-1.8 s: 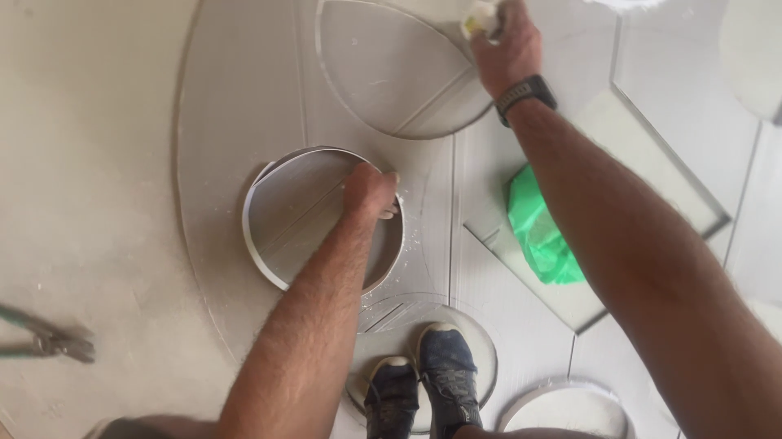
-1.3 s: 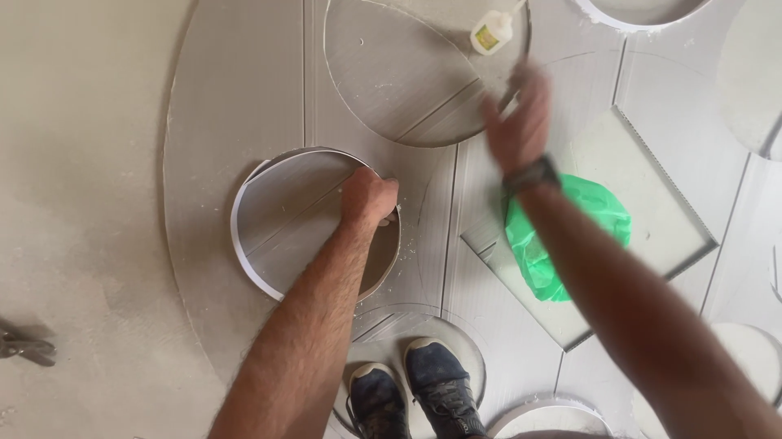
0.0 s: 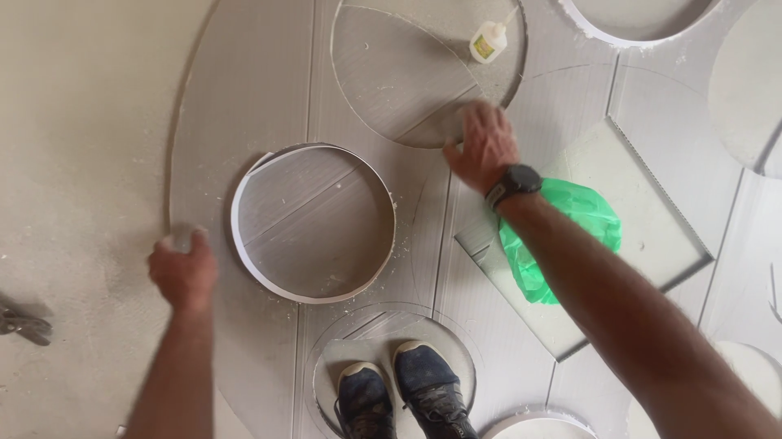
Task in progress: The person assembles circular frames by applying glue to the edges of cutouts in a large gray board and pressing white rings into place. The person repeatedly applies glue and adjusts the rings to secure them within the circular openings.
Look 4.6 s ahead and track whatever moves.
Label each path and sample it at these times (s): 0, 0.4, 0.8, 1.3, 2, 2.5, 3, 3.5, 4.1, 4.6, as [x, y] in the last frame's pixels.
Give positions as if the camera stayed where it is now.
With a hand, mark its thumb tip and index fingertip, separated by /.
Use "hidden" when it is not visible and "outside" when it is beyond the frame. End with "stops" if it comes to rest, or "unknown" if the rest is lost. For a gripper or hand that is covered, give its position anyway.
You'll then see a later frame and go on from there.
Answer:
round gray panel disc: [340, 156] [337, 155] [273, 186] [270, 184] [298, 150] [296, 144] [290, 145] [283, 137] [275, 128] [270, 117]
left hand: [199, 233]/[175, 239] [176, 229]/[172, 250] [172, 236]/[158, 252] [165, 227]/[135, 259] [167, 221]/[168, 259] [171, 228]/[166, 266] [180, 231]/[165, 254] [176, 228]/[155, 268] [167, 230]/[153, 268] [163, 230]/[152, 273]
right hand: [451, 146]/[460, 122] [459, 116]/[477, 84] [393, 116]/[398, 87] [393, 112]/[419, 105] [405, 72]/[429, 68] [407, 88]/[435, 73] [405, 77]/[417, 46] [411, 61]/[424, 40] [404, 76]/[422, 63] [397, 73]/[416, 55]

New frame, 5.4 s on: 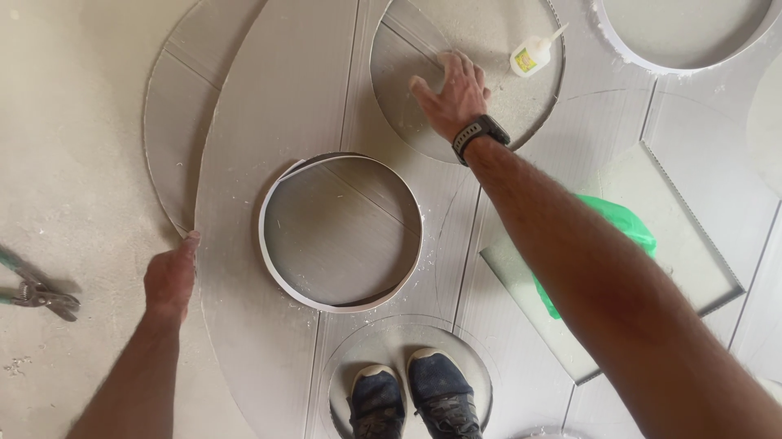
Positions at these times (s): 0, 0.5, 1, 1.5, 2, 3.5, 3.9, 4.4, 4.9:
round gray panel disc: [305, 124] [300, 131] [306, 138] [294, 147] [302, 164] [312, 185] [311, 181] [309, 180] [312, 169]
left hand: [195, 233]/[180, 272] [196, 223]/[192, 278] [192, 222]/[196, 279] [187, 228]/[173, 264] [191, 222]/[161, 264] [257, 213]/[242, 206] [283, 176]/[277, 180] [300, 163]/[293, 157] [306, 155]/[305, 160]
right hand: [415, 77]/[437, 54] [405, 32]/[427, 35] [396, 30]/[418, 21] [384, 65]/[412, 41] [386, 66]/[410, 45] [411, 84]/[422, 63] [417, 94]/[424, 70] stops

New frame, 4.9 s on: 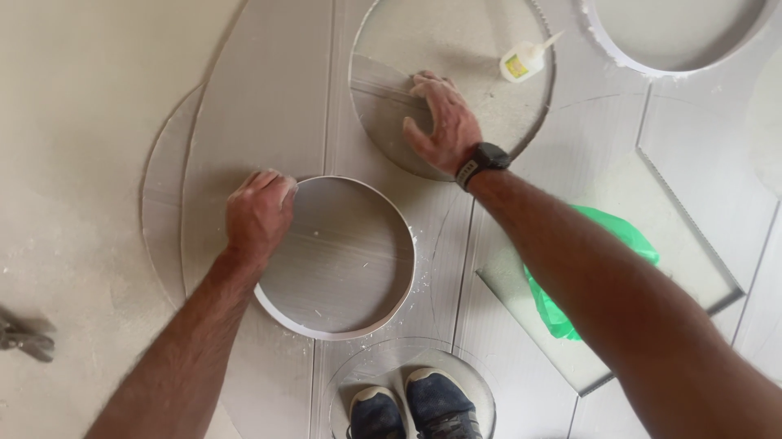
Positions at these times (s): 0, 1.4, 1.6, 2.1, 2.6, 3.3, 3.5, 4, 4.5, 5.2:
round gray panel disc: [296, 205] [315, 215] stops
left hand: [290, 186]/[290, 192] [369, 178]/[375, 186] [373, 178]/[377, 187] [379, 177]/[378, 187] [380, 178]/[376, 186] [384, 178]/[375, 190] [385, 177]/[377, 190] [385, 180]/[377, 193] [383, 177]/[375, 189] [381, 177]/[379, 187]
right hand: [408, 118]/[410, 96] [406, 183]/[409, 176] [406, 184]/[409, 178] [402, 185]/[410, 178] [418, 185]/[418, 180] [556, 270]/[555, 267] [544, 271]/[545, 266] [538, 272]/[546, 268] [413, 201]/[421, 199] [407, 198]/[394, 193]

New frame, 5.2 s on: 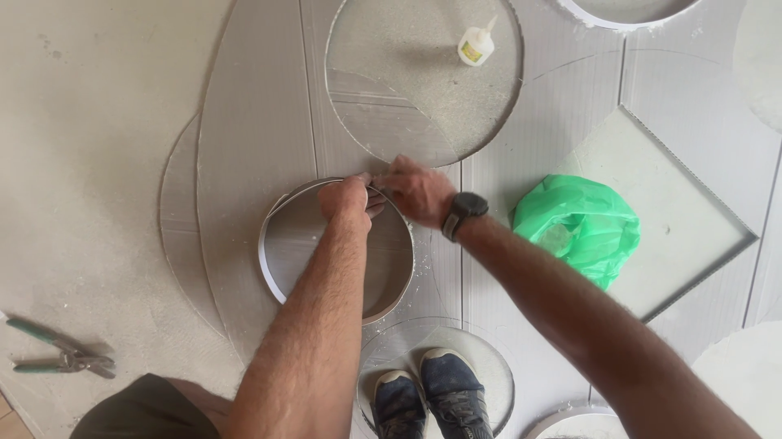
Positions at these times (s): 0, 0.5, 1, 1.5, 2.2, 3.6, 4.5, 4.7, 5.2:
small white glue bottle with yellow label: [475, 46] [475, 46] [475, 46] [475, 46] [475, 46] [448, 173] [419, 176] stops
right hand: [393, 190]/[380, 187] [410, 200]/[388, 192] [416, 203]/[392, 196] [414, 201]/[391, 195] [406, 192]/[385, 186] [452, 173]/[445, 167] [426, 183]/[424, 175] stops

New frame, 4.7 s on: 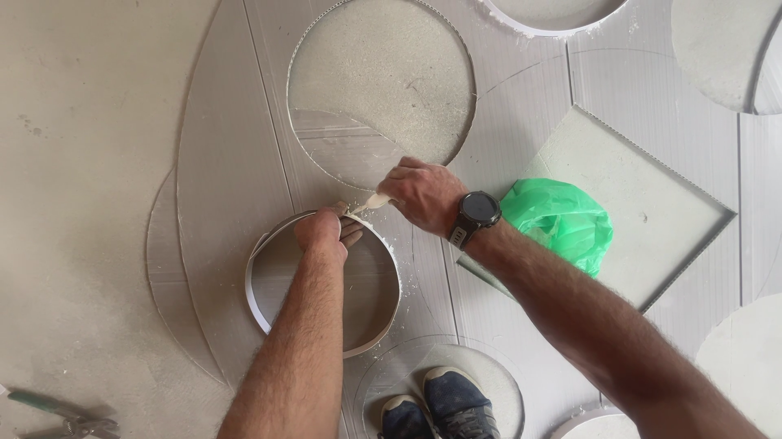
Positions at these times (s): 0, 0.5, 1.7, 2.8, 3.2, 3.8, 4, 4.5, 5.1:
small white glue bottle with yellow label: [385, 196] [385, 196] [394, 199] [399, 204] stops
right hand: [390, 204]/[388, 197] [390, 201]/[388, 195] [398, 203]/[396, 197] [403, 207]/[401, 202] [407, 206]/[403, 203] [407, 210]/[404, 204] [406, 208]/[402, 202] stops

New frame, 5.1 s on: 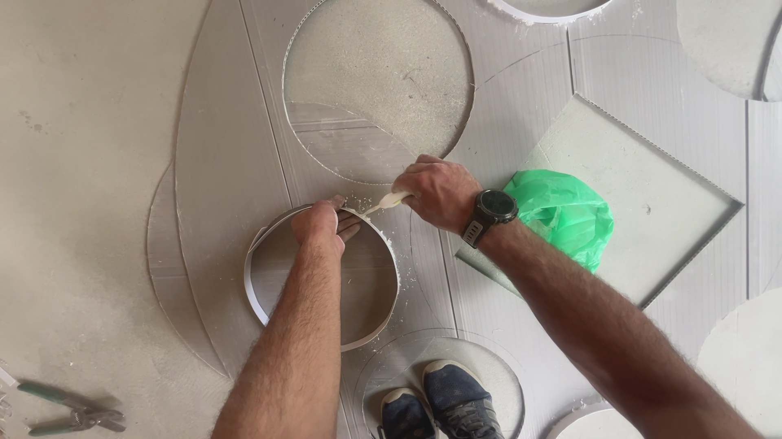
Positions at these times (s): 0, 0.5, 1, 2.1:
small white glue bottle with yellow label: [398, 198] [400, 196] [402, 196] [382, 94]
right hand: [402, 201]/[399, 193] [404, 199]/[400, 193] [403, 196]/[399, 191] [372, 104]/[387, 88]

